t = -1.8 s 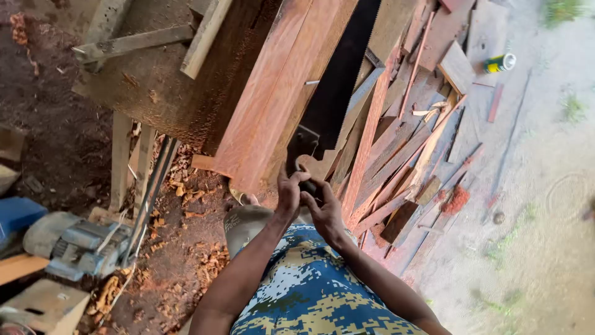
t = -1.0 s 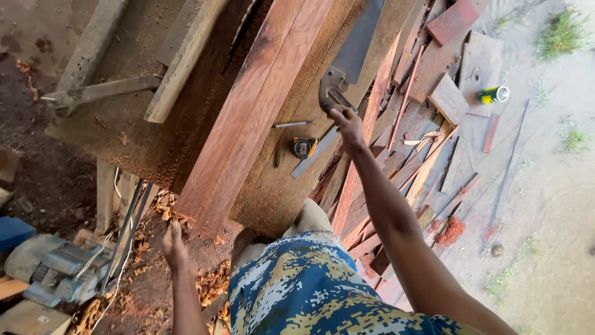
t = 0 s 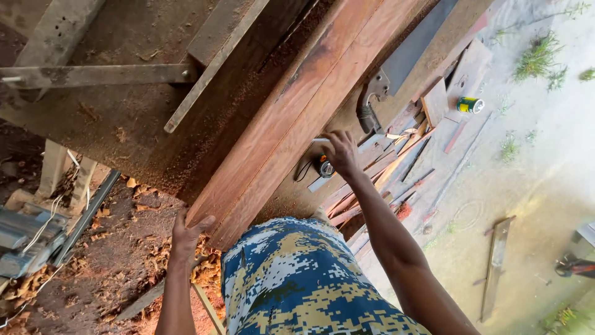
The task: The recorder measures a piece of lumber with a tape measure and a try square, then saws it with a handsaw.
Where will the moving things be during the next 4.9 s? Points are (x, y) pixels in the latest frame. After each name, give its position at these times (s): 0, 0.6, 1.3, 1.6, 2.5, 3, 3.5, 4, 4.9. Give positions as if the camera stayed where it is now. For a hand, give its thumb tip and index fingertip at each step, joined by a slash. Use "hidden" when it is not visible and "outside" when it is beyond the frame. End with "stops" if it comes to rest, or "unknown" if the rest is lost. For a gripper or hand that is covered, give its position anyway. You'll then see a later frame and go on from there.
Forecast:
white pen: (322, 140) (327, 143) (337, 181) (343, 193) (330, 204) (318, 192) (310, 204) (306, 194) (316, 197)
long reddish lumber with a dark stain: (284, 98) (276, 102) (272, 103) (267, 107) (228, 159) (231, 176) (221, 182) (230, 176) (230, 176)
left hand: (213, 220)/(187, 206) (202, 232)/(179, 218) (201, 229)/(163, 219) (202, 221)/(167, 209) (194, 239)/(171, 203) (165, 273)/(155, 244) (189, 209)/(183, 206) (199, 189)/(198, 190) (201, 249)/(177, 233)
right hand: (323, 145)/(325, 133) (335, 147)/(337, 146) (341, 188)/(346, 187) (347, 201)/(351, 200) (334, 217)/(338, 214) (322, 202)/(323, 199) (313, 217)/(316, 214) (308, 207)/(312, 205) (305, 209)/(310, 203)

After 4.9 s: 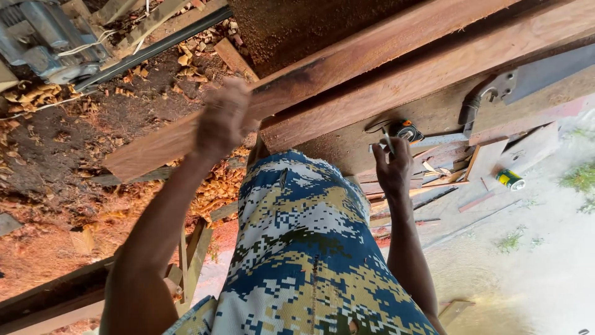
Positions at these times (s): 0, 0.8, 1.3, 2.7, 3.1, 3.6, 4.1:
white pen: (389, 142) (371, 155) (376, 153) (349, 187) (348, 189) (362, 189) (387, 184)
long reddish lumber with a dark stain: (330, 70) (328, 68) (344, 62) (316, 32) stops
left hand: (259, 121)/(244, 92) (228, 129)/(218, 98) (224, 132)/(208, 92) (300, 243)/(298, 224) (348, 233)/(345, 224) (371, 241)/(361, 230) (403, 240)/(388, 219)
right hand: (375, 145)/(383, 143) (371, 148)/(375, 149) (375, 149)/(379, 149) (353, 151)/(345, 139) (344, 153)/(351, 132) (362, 163)/(360, 146) (395, 154)/(417, 128)

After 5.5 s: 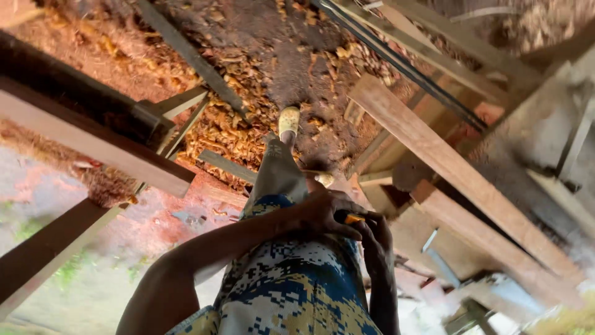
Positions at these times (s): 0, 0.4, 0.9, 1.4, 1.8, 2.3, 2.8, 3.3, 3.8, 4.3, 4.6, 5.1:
tape measure: (351, 218) (300, 151) (187, 87) outside outside outside outside outside outside outside outside hidden
left hand: (353, 243)/(364, 216) (272, 177)/(262, 138) (138, 50)/(137, 35) outside outside outside outside outside outside outside outside outside
right hand: (362, 225)/(361, 216) (290, 151)/(293, 143) outside outside outside outside outside outside outside outside outside unknown

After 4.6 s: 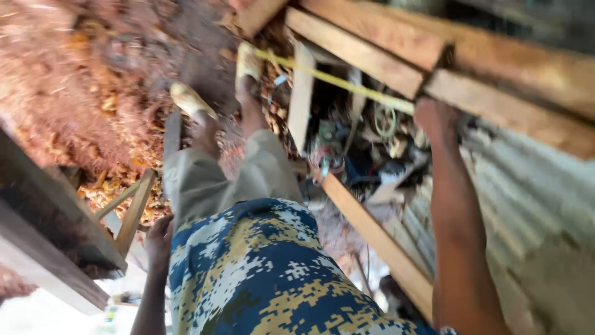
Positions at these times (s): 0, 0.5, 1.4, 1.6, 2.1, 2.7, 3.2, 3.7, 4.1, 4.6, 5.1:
tape measure: (423, 113) (434, 105) (147, 310) (165, 316) outside outside outside outside outside outside outside
left hand: (173, 222)/(173, 217) (203, 206)/(205, 197) (154, 321)/(153, 310) (168, 320)/(162, 314) outside outside outside outside outside outside outside
right hand: (422, 106)/(423, 109) (412, 109)/(416, 98) (150, 312)/(151, 301) (167, 323)/(167, 311) outside outside outside outside outside outside outside

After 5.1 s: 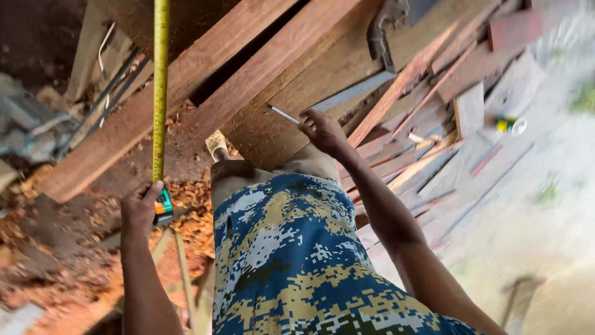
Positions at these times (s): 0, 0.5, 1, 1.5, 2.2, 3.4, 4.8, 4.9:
white pen: (286, 115) (286, 115) (286, 115) (286, 115) (286, 115) (276, 61) (245, 39) (243, 39)
tape measure: (162, 205) (148, 223) (191, 123) (206, 86) (211, 80) (220, 78) (226, 76) (226, 76)
left hand: (159, 183)/(161, 184) (138, 201)/(143, 203) (194, 92)/(194, 97) (222, 59)/(221, 64) (226, 52)/(222, 54) (211, 48)/(201, 55) (219, 49)/(210, 62) (219, 51)/(211, 63)
right hand: (300, 126)/(302, 116) (267, 70)/(262, 65) (299, 93)/(295, 92) (369, 96)/(364, 97) (361, 84)/(356, 85) (276, 66)/(278, 60) (242, 36)/(238, 32) (240, 37)/(236, 32)

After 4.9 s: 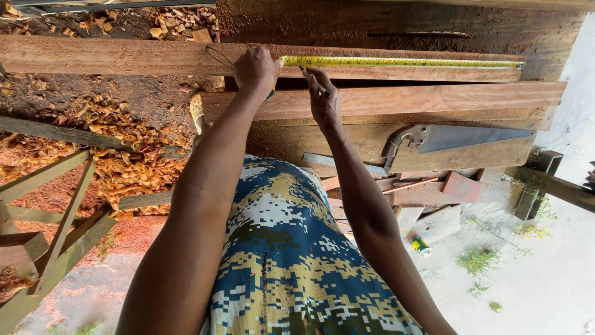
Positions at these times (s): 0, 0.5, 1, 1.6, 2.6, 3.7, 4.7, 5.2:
white pen: (308, 75) (307, 75) (306, 74) (350, 154) (273, 154) hidden (220, 79) (220, 82)
tape measure: (269, 86) (268, 85) (268, 87) (254, 80) outside outside outside outside
left hand: (279, 64)/(266, 67) (279, 61)/(265, 65) (279, 63)/(264, 67) (287, 74)/(283, 71) outside (3, 66)/(4, 57) outside outside
right hand: (309, 76)/(307, 68) (308, 76)/(306, 68) (307, 77)/(305, 69) (348, 153)/(348, 148) (274, 148)/(268, 148) (221, 92)/(208, 60) (224, 85)/(223, 57) (223, 95)/(219, 57)

